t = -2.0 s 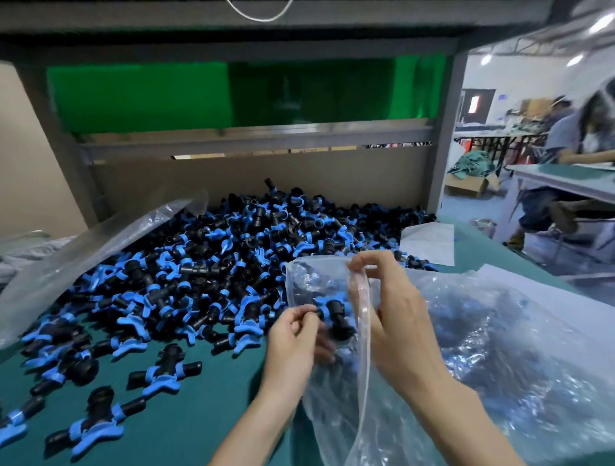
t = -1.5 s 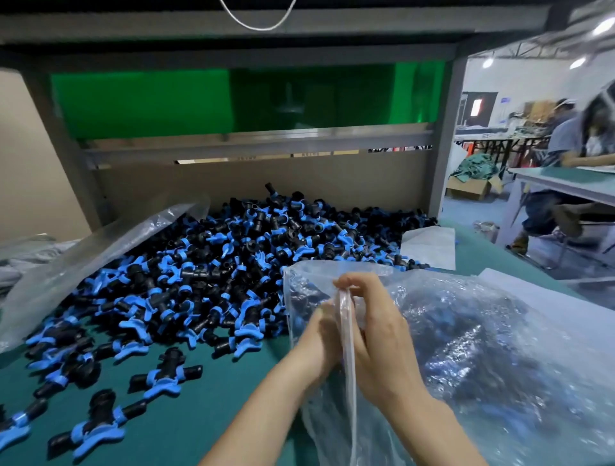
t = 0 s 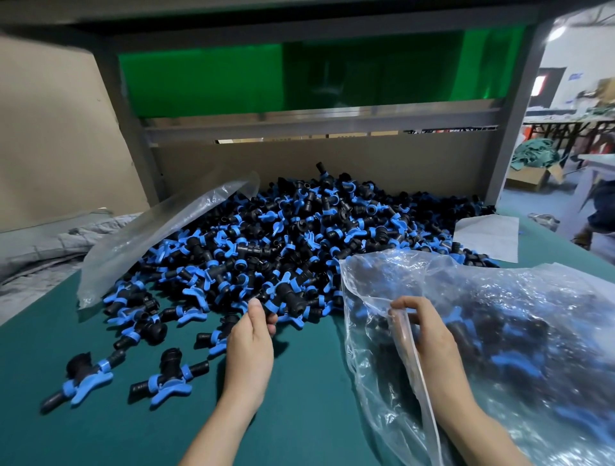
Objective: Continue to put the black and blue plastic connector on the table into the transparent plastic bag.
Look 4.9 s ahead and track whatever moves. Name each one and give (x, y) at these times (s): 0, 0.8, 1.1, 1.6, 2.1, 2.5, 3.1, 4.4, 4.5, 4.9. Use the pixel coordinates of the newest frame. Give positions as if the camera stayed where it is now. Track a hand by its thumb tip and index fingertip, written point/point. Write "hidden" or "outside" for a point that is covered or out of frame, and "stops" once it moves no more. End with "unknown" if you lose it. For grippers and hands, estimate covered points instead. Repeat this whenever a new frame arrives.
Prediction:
transparent plastic bag: (485, 351) (484, 351) (484, 349) (487, 352) (488, 353) (488, 352) (488, 352) (522, 360) (512, 357) (500, 352)
black and blue plastic connector: (287, 301) (289, 309) (278, 283) (301, 295) (324, 318) (291, 311) (292, 314) hidden hidden hidden
left hand: (254, 300)/(279, 322) (251, 300)/(271, 341) (260, 301)/(282, 311) (297, 315)/(302, 302) (319, 341)/(320, 319) (295, 313)/(293, 304) (302, 318)/(300, 311) (311, 327)/(322, 321) (291, 327)/(302, 317) (271, 319)/(276, 286)
right hand: (399, 341)/(391, 312) (396, 335)/(392, 312) (396, 338)/(392, 313) (396, 335)/(392, 312) (397, 334)/(392, 312) (396, 336)/(392, 312) (396, 336)/(393, 312) (393, 318)/(391, 297) (395, 339)/(390, 313) (398, 325)/(395, 307)

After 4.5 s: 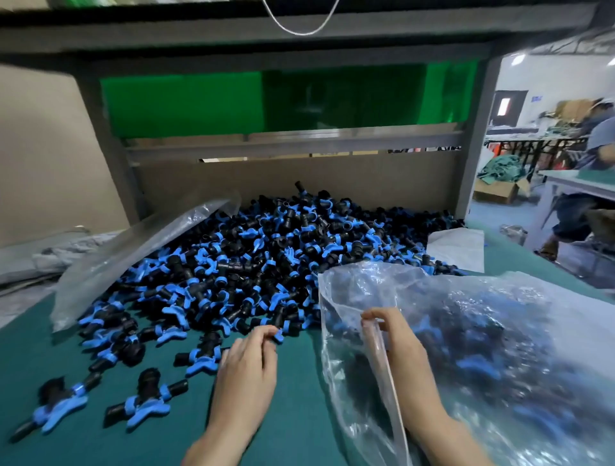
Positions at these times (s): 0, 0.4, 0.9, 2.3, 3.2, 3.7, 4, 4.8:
transparent plastic bag: (471, 360) (461, 356) (457, 355) (454, 357) (455, 359) (455, 360) (455, 361) (466, 359)
black and blue plastic connector: (280, 321) (280, 321) (280, 327) (303, 333) (258, 304) (263, 315) (268, 321) (307, 329)
black and blue plastic connector: (205, 356) (192, 355) stops
left hand: (270, 342)/(280, 332) (251, 335)/(256, 302) (262, 331)/(263, 323) (283, 338)/(289, 330) (262, 325)/(257, 313) (266, 319)/(264, 308) (275, 325)/(274, 310) (284, 337)/(291, 336)
right hand: (368, 349)/(362, 324) (370, 336)/(368, 318) (367, 335)/(368, 318) (370, 331)/(368, 320) (369, 332)/(369, 321) (369, 329)/(369, 320) (370, 332)/(368, 321) (370, 324)/(369, 311)

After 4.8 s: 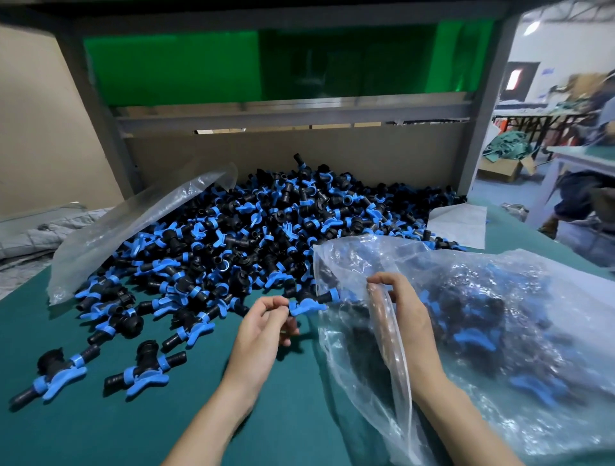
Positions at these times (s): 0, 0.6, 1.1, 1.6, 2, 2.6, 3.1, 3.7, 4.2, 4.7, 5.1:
transparent plastic bag: (466, 331) (546, 335) (477, 340) (453, 334) (455, 335) (453, 334) (456, 335) (455, 337) stops
black and blue plastic connector: (146, 371) (146, 371) (146, 371) (229, 364) (288, 325) (298, 317) (290, 323) (273, 304) (232, 294) (244, 296) (248, 304)
black and blue plastic connector: (190, 328) (190, 328) (190, 328) (224, 323) (261, 300) stops
right hand: (371, 297)/(370, 284) (386, 249)/(377, 236) (377, 303)/(360, 272) (377, 314)/(359, 288) (376, 319)/(360, 291) (375, 320)/(359, 293) (377, 324)/(361, 292) stops

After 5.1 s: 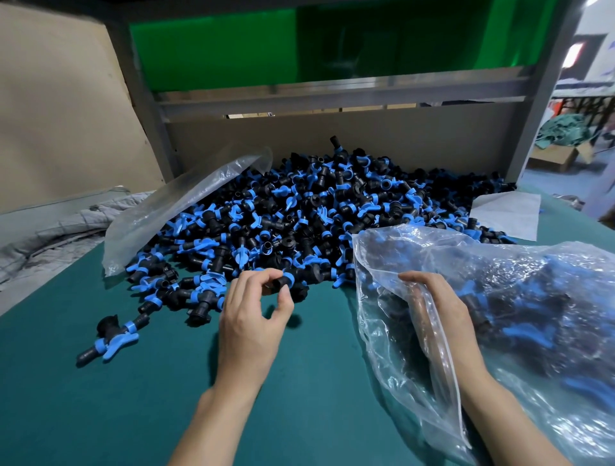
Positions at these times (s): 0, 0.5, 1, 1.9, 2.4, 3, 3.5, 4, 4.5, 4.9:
transparent plastic bag: (500, 329) (495, 330) (497, 329) (571, 336) outside (566, 341) (534, 328) (512, 330) (518, 331) (512, 327)
black and blue plastic connector: (287, 284) (300, 288) (314, 284) (411, 298) hidden hidden hidden hidden hidden hidden
black and blue plastic connector: (205, 304) (205, 304) (205, 304) (205, 304) (205, 304) (205, 304) (206, 298) (265, 310) (268, 317) (278, 314)
left hand: (284, 288)/(280, 276) (291, 295)/(287, 281) (287, 284)/(290, 278) (400, 296)/(409, 302) unknown
right hand: (416, 314)/(399, 279) (417, 311)/(399, 279) (414, 315)/(400, 280) (429, 263)/(413, 237) (457, 233)/(435, 198) (423, 295)/(400, 263) (410, 308)/(391, 285) (402, 308)/(381, 291) stops

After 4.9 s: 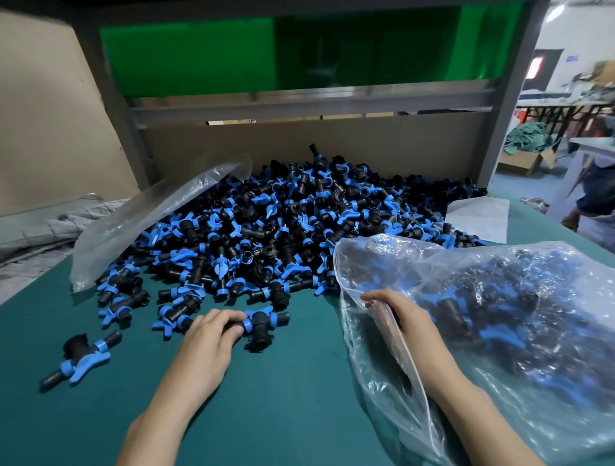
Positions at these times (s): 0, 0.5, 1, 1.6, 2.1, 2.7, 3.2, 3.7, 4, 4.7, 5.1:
transparent plastic bag: (485, 329) (481, 327) (477, 327) (475, 328) (493, 331) (525, 335) (508, 333) (480, 327) stops
black and blue plastic connector: (278, 292) (278, 292) (278, 292) (278, 292) (278, 292) (278, 292) (278, 292) (276, 293) (271, 283) (265, 273) (276, 278)
black and blue plastic connector: (259, 325) (289, 313) (251, 280) (244, 289) (324, 317) hidden hidden hidden hidden hidden hidden
left hand: (238, 322)/(246, 315) (262, 312)/(275, 306) (243, 297)/(255, 293) (234, 295)/(243, 305) (303, 321)/(303, 308) (402, 314)/(427, 305) (267, 308)/(282, 302) (254, 301)/(250, 284) (253, 294)/(259, 293) (257, 292)/(275, 297) (268, 299)/(271, 296)
right hand: (383, 316)/(363, 299) (381, 315)/(362, 300) (380, 314)/(362, 300) (380, 316)/(361, 301) (377, 306)/(362, 291) (389, 262)/(369, 233) (383, 307)/(363, 277) (382, 317)/(365, 293) (371, 308)/(364, 301) (381, 313)/(366, 294) (381, 313)/(366, 292)

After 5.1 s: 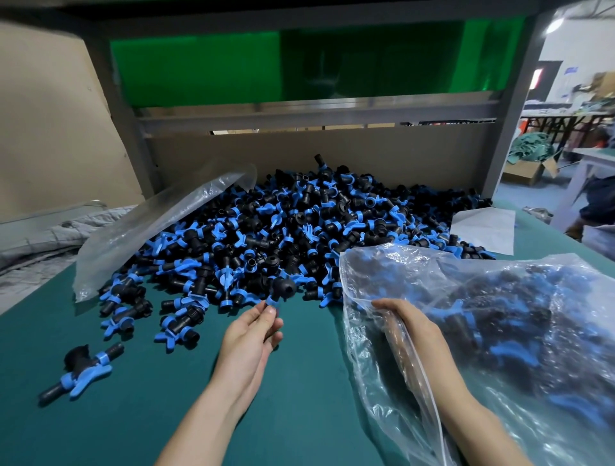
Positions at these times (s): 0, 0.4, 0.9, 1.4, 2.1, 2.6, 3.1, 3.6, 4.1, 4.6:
transparent plastic bag: (488, 341) (488, 343) (492, 341) (562, 361) (511, 352) (482, 340) stops
black and blue plastic connector: (282, 290) (291, 300) (309, 307) hidden hidden hidden hidden hidden hidden hidden
black and blue plastic connector: (238, 299) (238, 299) (238, 299) (238, 299) (238, 299) (240, 298) (251, 290) (270, 284) (278, 294) (292, 304)
right hand: (388, 327)/(373, 305) (388, 325)/(372, 307) (389, 326)/(373, 298) (400, 279)/(379, 244) (387, 314)/(373, 290) (391, 329)/(380, 300) (388, 331)/(380, 299) (394, 326)/(380, 300) stops

